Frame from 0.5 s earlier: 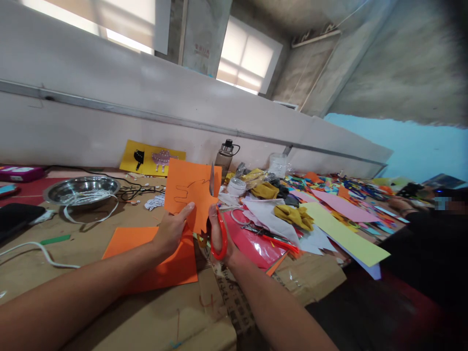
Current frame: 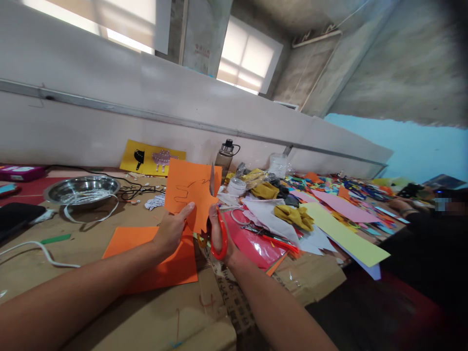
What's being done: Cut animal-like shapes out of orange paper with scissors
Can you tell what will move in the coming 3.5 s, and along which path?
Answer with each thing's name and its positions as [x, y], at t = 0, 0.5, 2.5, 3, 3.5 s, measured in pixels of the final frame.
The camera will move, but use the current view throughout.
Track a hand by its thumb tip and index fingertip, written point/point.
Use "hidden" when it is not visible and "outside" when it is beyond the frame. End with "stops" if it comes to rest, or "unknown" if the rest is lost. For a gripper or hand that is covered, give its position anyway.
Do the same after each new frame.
left hand: [196, 203]/[197, 200] [196, 198]/[193, 191] [200, 199]/[195, 184] [200, 198]/[195, 184] [194, 194]/[190, 183]
right hand: [209, 209]/[197, 203] [209, 203]/[206, 221] unknown

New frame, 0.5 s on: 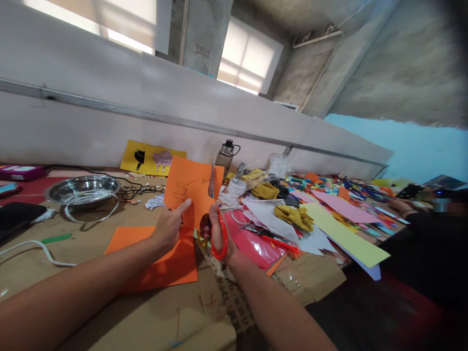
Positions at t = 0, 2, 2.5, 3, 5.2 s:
orange paper with drawn animal outline: [193, 190] [197, 189] [198, 190] [194, 186] [207, 169]
red-handled scissors: [216, 213] hidden hidden [218, 213] [228, 207]
left hand: [196, 197]/[193, 190] [201, 199]/[196, 184] [201, 198]/[196, 184] [194, 194]/[190, 183] [207, 180]/[217, 185]

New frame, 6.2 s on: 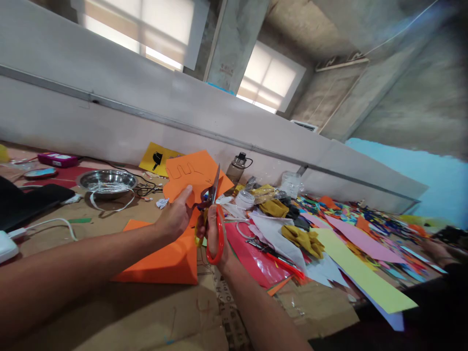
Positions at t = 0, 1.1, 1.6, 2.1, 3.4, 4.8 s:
red-handled scissors: [214, 215] [210, 221] hidden hidden [207, 222] hidden
left hand: [192, 184]/[196, 182] [181, 183]/[187, 174] [181, 183]/[185, 172] [181, 181]/[187, 178] [183, 184]/[185, 181] [190, 191]/[187, 189]
right hand: [212, 203]/[201, 212] [201, 213]/[194, 220] unknown

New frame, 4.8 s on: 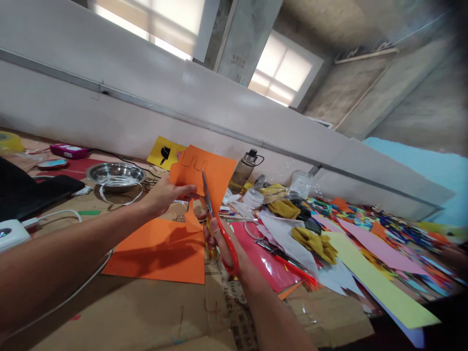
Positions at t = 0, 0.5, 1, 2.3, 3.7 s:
orange paper with drawn animal outline: [203, 175] [199, 180] [196, 189] [192, 191] [193, 197]
red-handled scissors: hidden [217, 219] [217, 222] [215, 228] [214, 228]
left hand: [199, 188]/[197, 185] [192, 185]/[192, 182] [184, 191]/[188, 192] [188, 204]/[192, 208] [190, 207]/[191, 210]

